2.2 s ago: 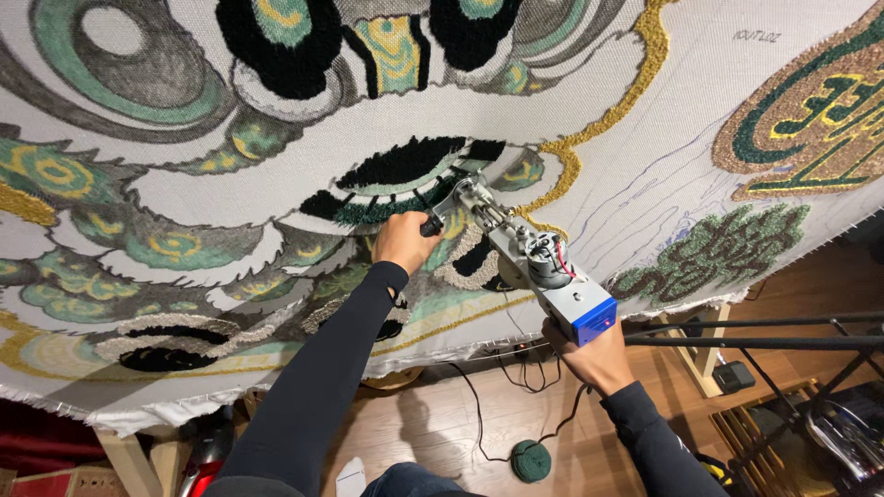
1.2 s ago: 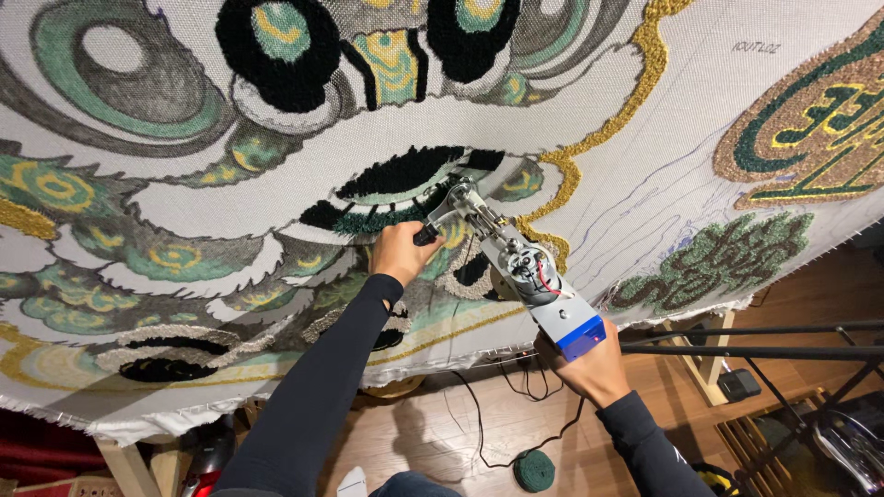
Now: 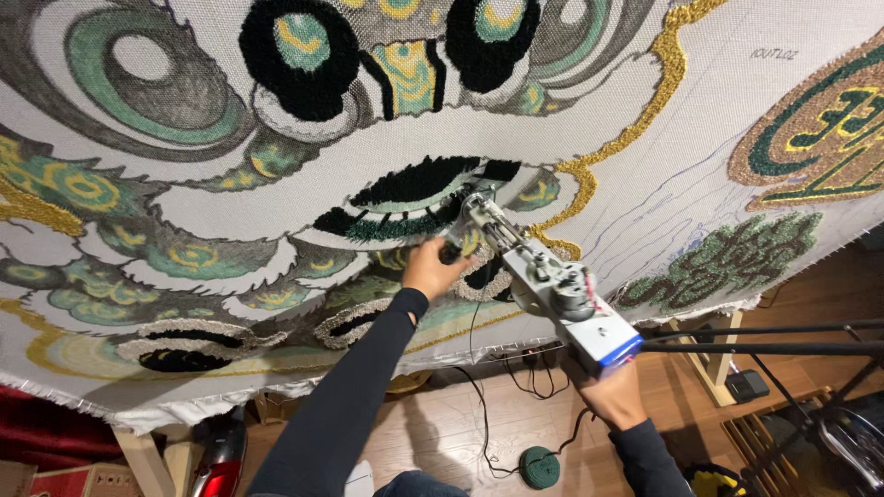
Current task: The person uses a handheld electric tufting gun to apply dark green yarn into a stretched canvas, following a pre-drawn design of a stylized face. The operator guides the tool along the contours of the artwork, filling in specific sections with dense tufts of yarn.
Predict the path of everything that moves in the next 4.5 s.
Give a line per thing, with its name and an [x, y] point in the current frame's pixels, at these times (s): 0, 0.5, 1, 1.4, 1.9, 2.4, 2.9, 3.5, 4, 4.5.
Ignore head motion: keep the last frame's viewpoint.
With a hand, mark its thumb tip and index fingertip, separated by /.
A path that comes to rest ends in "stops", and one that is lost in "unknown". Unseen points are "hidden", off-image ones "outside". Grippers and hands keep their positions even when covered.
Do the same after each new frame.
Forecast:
silver and blue electric tufting gun: [552, 286] [621, 322] [622, 324] [617, 323] [613, 321] [590, 293] [546, 276] [539, 272] [533, 270] [532, 268]
left hand: [473, 261]/[457, 259] [529, 287]/[535, 288] [531, 290]/[529, 291] [527, 298]/[523, 300] [528, 293]/[519, 294] [504, 270]/[503, 277] [469, 245]/[454, 253] [463, 243]/[450, 248] stops
right hand: [564, 360]/[571, 339] [637, 392]/[631, 385] [637, 389]/[633, 384] [635, 388]/[632, 390] [631, 386]/[624, 380] [602, 360]/[604, 353] [558, 335]/[563, 316] [550, 338]/[558, 320] stops

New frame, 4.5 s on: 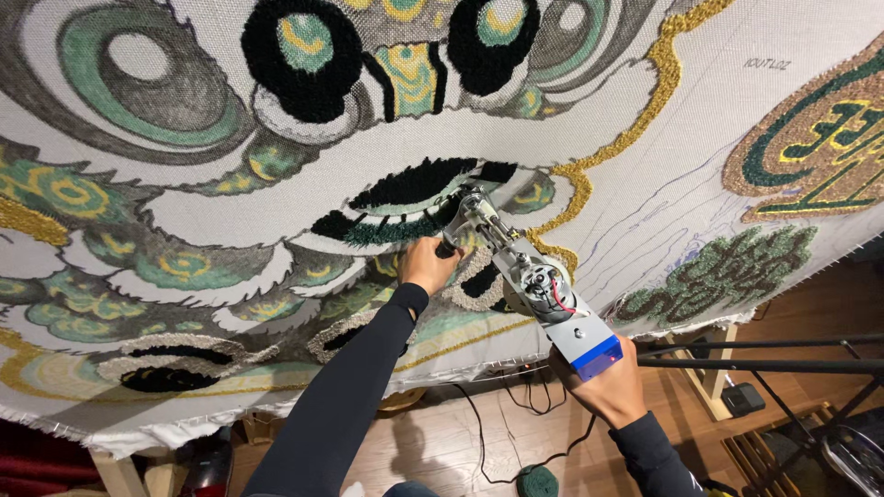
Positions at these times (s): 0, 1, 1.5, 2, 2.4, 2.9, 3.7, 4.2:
silver and blue electric tufting gun: [535, 283] [588, 321] [642, 341] [623, 338] [616, 336] [596, 312] [548, 289] [544, 284]
left hand: [463, 250]/[449, 263] [511, 281]/[504, 276] [541, 302]/[530, 306] [534, 310]/[535, 311] [529, 308]/[531, 309] [505, 287]/[503, 293] [465, 251]/[450, 260] [463, 245]/[449, 250]
right hand: [553, 354]/[563, 343] [602, 392]/[609, 369] [662, 422]/[637, 388] [644, 411]/[640, 417] [639, 405]/[635, 413] [611, 381]/[611, 371] [562, 355]/[569, 339] [556, 354]/[563, 341]

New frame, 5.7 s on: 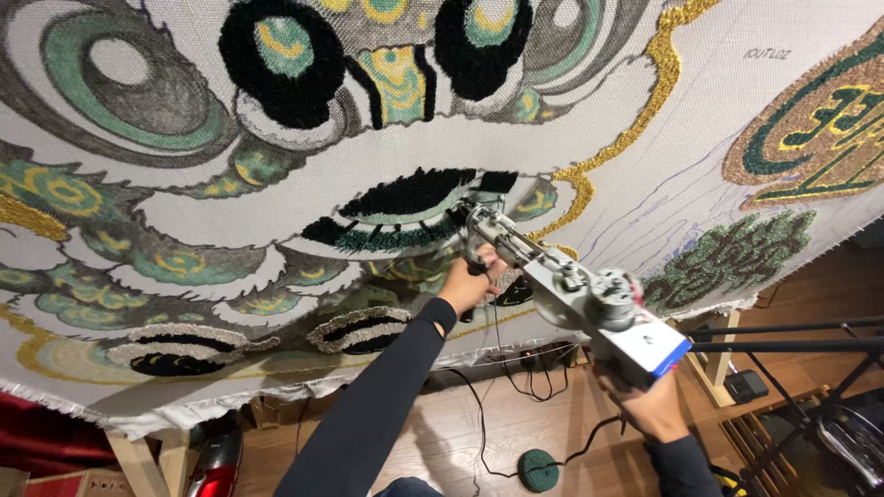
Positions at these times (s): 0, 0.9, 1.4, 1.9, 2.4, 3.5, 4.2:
silver and blue electric tufting gun: [586, 305] [638, 323] [623, 315] [579, 292] [549, 276] [542, 273] [550, 277]
left hand: [505, 260]/[503, 247] [546, 295]/[547, 297] [538, 291]/[536, 295] [505, 263]/[495, 269] [475, 246]/[462, 254] [470, 235]/[462, 245] [481, 242]/[471, 248]
right hand: [604, 378]/[612, 351] [662, 395]/[658, 390] [647, 388]/[645, 376] [601, 364]/[609, 334] [566, 346]/[573, 326] [560, 343]/[568, 333] [569, 350]/[576, 329]

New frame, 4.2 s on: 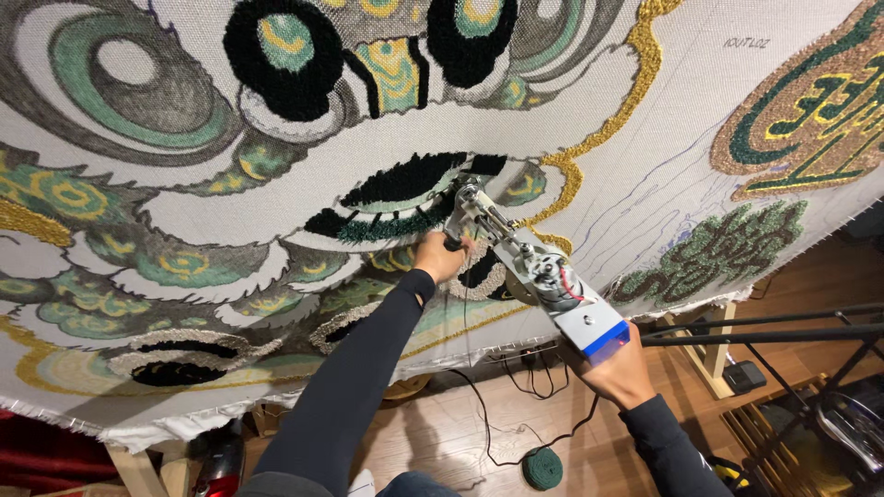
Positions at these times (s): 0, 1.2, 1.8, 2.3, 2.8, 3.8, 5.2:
silver and blue electric tufting gun: [541, 275] [631, 309] [621, 314] [637, 320] [622, 317] [610, 309] [615, 317]
left hand: [474, 243]/[464, 250] [524, 283]/[530, 283] [521, 291]/[522, 293] [530, 302]/[536, 302] [521, 290]/[514, 296] [510, 279]/[504, 290] [513, 283]/[498, 302]
right hand: [561, 344]/[567, 323] [659, 373]/[625, 359] [654, 358]/[619, 361] [673, 368]/[631, 373] [637, 367]/[639, 362] [620, 358]/[627, 343] [624, 363]/[629, 357]

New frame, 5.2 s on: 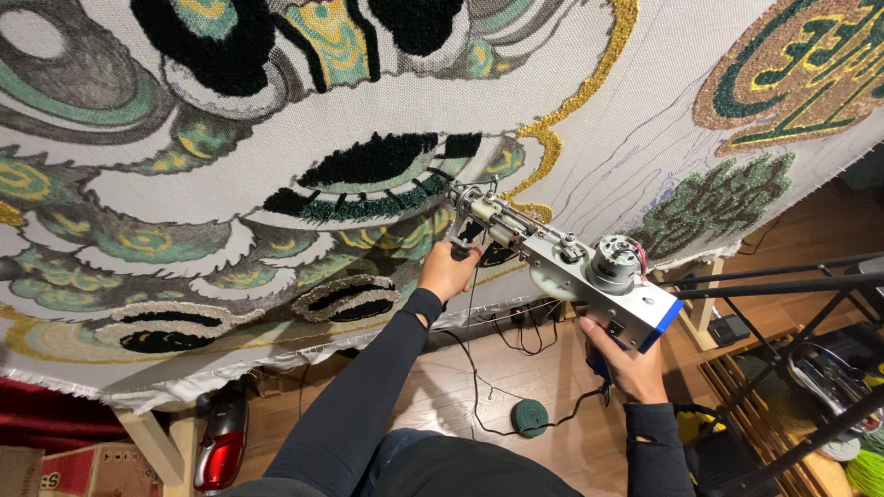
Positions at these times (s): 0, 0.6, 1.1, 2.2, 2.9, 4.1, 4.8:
silver and blue electric tufting gun: [581, 280] [579, 277] [580, 277] [568, 268] [525, 232] [504, 233] [506, 235]
left hand: [481, 249]/[467, 268] [481, 248]/[469, 265] [478, 247]/[474, 260] [477, 240]/[465, 259] [440, 230]/[408, 240] [408, 210]/[398, 209] [406, 209]/[398, 207]
right hand: [587, 326]/[593, 320] [585, 324]/[592, 321] [583, 324]/[593, 315] [575, 318]/[586, 303] [537, 284]/[555, 260] [524, 297]/[530, 278] [520, 297]/[528, 281]

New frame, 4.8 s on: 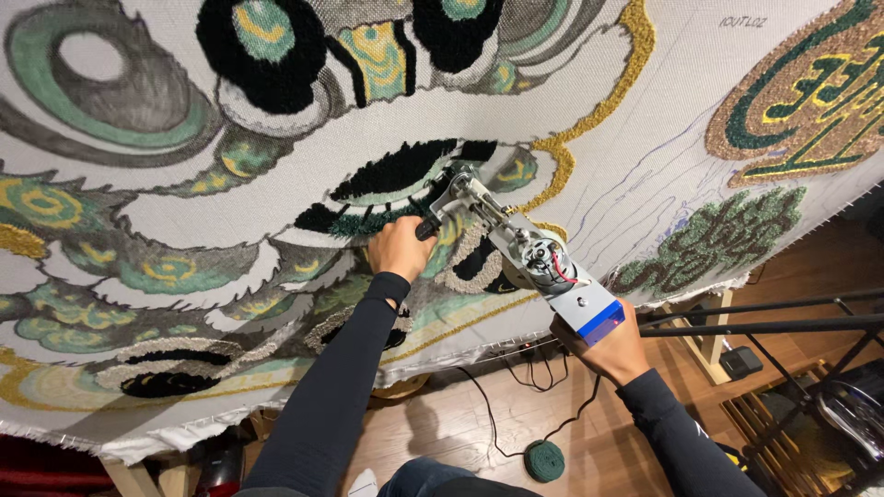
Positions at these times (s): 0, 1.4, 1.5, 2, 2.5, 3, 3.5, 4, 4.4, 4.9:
silver and blue electric tufting gun: [536, 262] [633, 302] [641, 302] [632, 298] [626, 292] [613, 283] [549, 264] [541, 260] stops
left hand: [434, 237]/[426, 235] [531, 285]/[538, 284] [533, 290]/[537, 289] [529, 290]/[535, 291] [530, 289]/[522, 299] [522, 277]/[516, 286] [473, 245]/[460, 252] [461, 236]/[448, 241] [460, 234]/[439, 231] [462, 235]/[445, 243]
right hand: [555, 323]/[562, 307] [659, 368]/[658, 368] [664, 368]/[665, 369] [656, 364]/[656, 369] [650, 356]/[651, 361] [630, 345]/[633, 347] [577, 327]/[588, 299] [566, 321]/[577, 299] stops

